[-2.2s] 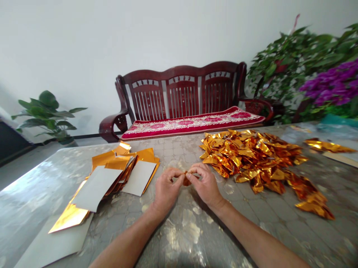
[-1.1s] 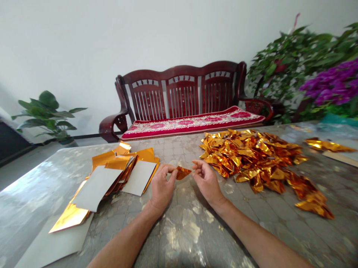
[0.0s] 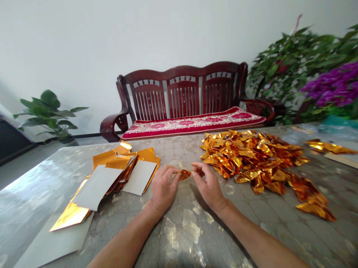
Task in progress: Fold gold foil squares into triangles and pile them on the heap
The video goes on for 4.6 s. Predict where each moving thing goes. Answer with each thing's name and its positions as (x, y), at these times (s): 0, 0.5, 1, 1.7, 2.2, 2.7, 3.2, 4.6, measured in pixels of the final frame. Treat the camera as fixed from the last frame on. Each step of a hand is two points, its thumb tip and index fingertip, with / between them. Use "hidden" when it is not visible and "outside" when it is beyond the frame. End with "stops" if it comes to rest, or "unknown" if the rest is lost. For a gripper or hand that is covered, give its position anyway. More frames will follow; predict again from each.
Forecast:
left hand: (179, 173)/(179, 174) (185, 179)/(186, 179) (184, 179)/(186, 181) (178, 173)/(180, 173) (181, 173)/(185, 171) (183, 175)/(183, 176) (183, 172)/(184, 178) (179, 170)/(182, 167)
right hand: (194, 171)/(191, 165) (189, 177)/(188, 178) (190, 176)/(188, 180) (195, 170)/(191, 173) (193, 173)/(189, 173) (190, 174)/(185, 173) (188, 173)/(186, 183) (194, 169)/(189, 170)

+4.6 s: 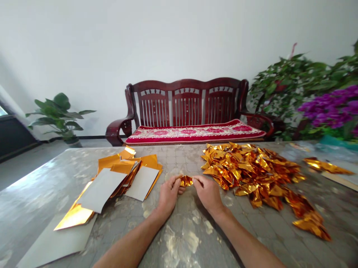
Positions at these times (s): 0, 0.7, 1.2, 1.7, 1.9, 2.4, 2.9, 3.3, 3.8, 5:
folded gold foil piece: hidden hidden hidden hidden hidden hidden hidden hidden (218, 173) (192, 200)
left hand: (181, 178)/(184, 176) (179, 179)/(180, 177) (180, 180)/(181, 178) (170, 174)/(171, 171) (163, 171)/(164, 167) (171, 182)/(173, 176) (174, 182)/(176, 180) (174, 182)/(177, 181) (187, 183)/(186, 177) (192, 185)/(190, 172)
right hand: (195, 178)/(190, 179) (245, 160)/(242, 158) (225, 166)/(219, 161) (201, 183)/(194, 180) (200, 184)/(193, 180) (246, 159)/(241, 155) (271, 163)/(271, 157) (278, 162)/(276, 157) (219, 169)/(216, 160) (195, 182)/(191, 184)

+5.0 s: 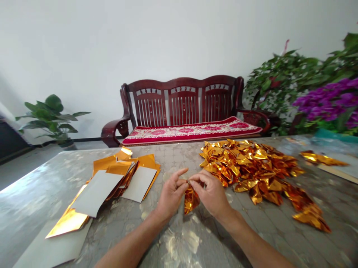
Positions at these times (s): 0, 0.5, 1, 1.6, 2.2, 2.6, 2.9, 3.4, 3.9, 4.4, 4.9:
folded gold foil piece: (191, 199) (190, 201) (189, 202) (189, 203) (190, 203) (189, 202) (189, 201) (187, 202) (188, 204) (189, 205) (193, 207)
left hand: (190, 183)/(188, 170) (192, 184)/(188, 171) (193, 185)/(188, 172) (193, 188)/(189, 174) (192, 186)/(187, 175) (191, 186)/(185, 175) (191, 185)/(185, 174) (189, 185)/(184, 173) (190, 187)/(186, 176) (184, 187)/(185, 178) (190, 189)/(187, 179)
right hand: (193, 180)/(189, 182) (193, 181)/(190, 185) (192, 182)/(190, 186) (192, 183)/(191, 188) (196, 184)/(195, 187) (196, 183)/(194, 189) (197, 185)/(190, 187) (199, 189)/(189, 190) (200, 192)/(189, 191) (192, 189)/(190, 191) (197, 190)/(196, 193)

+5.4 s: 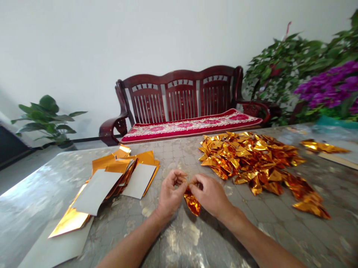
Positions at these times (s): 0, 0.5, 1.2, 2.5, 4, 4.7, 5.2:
folded gold foil piece: (192, 203) (185, 192) (191, 196) (186, 180) hidden hidden hidden
left hand: (188, 182)/(185, 177) (180, 176)/(178, 172) (185, 180)/(179, 171) (177, 175)/(174, 169) (176, 177)/(175, 166) (177, 178)/(181, 174) (178, 178)/(184, 177)
right hand: (193, 185)/(192, 189) (192, 176)/(190, 179) (191, 180)/(190, 181) (193, 181)/(190, 179) (260, 147)/(258, 144) (233, 135)/(229, 135) (226, 137)/(226, 135)

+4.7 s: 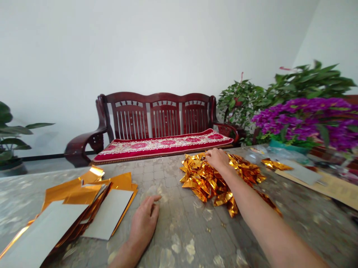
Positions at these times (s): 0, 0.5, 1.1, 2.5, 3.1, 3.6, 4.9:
folded gold foil piece: hidden hidden hidden (160, 195) (162, 198) (163, 201) (166, 203)
left hand: (156, 205)/(160, 199) (157, 205)/(163, 203) (158, 204)/(164, 204) (156, 197)/(157, 199) (159, 199)/(157, 194) (153, 198)/(156, 189) (156, 207)/(160, 208)
right hand: (209, 156)/(206, 155) (204, 157)/(204, 155) (204, 159)/(203, 156) (175, 190)/(174, 194) (173, 197)/(172, 196) (176, 199)/(174, 199) (174, 203)/(173, 201)

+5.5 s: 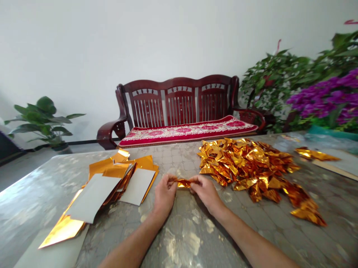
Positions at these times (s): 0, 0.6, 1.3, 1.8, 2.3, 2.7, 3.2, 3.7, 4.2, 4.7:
left hand: (176, 182)/(177, 180) (181, 181)/(181, 181) (180, 179)/(181, 178) (183, 178)/(182, 182) (185, 178)/(182, 184) (184, 179)/(183, 185) (183, 180)/(182, 187) (185, 177)/(182, 184) (177, 177)/(176, 180) (182, 178)/(182, 184)
right hand: (191, 184)/(189, 182) (189, 180)/(187, 180) (188, 177)/(186, 180) (188, 176)/(188, 181) (189, 177)/(188, 184) (189, 178)/(188, 184) (188, 179)/(187, 185) (188, 177)/(187, 184) (192, 176)/(186, 176) (188, 178)/(185, 179)

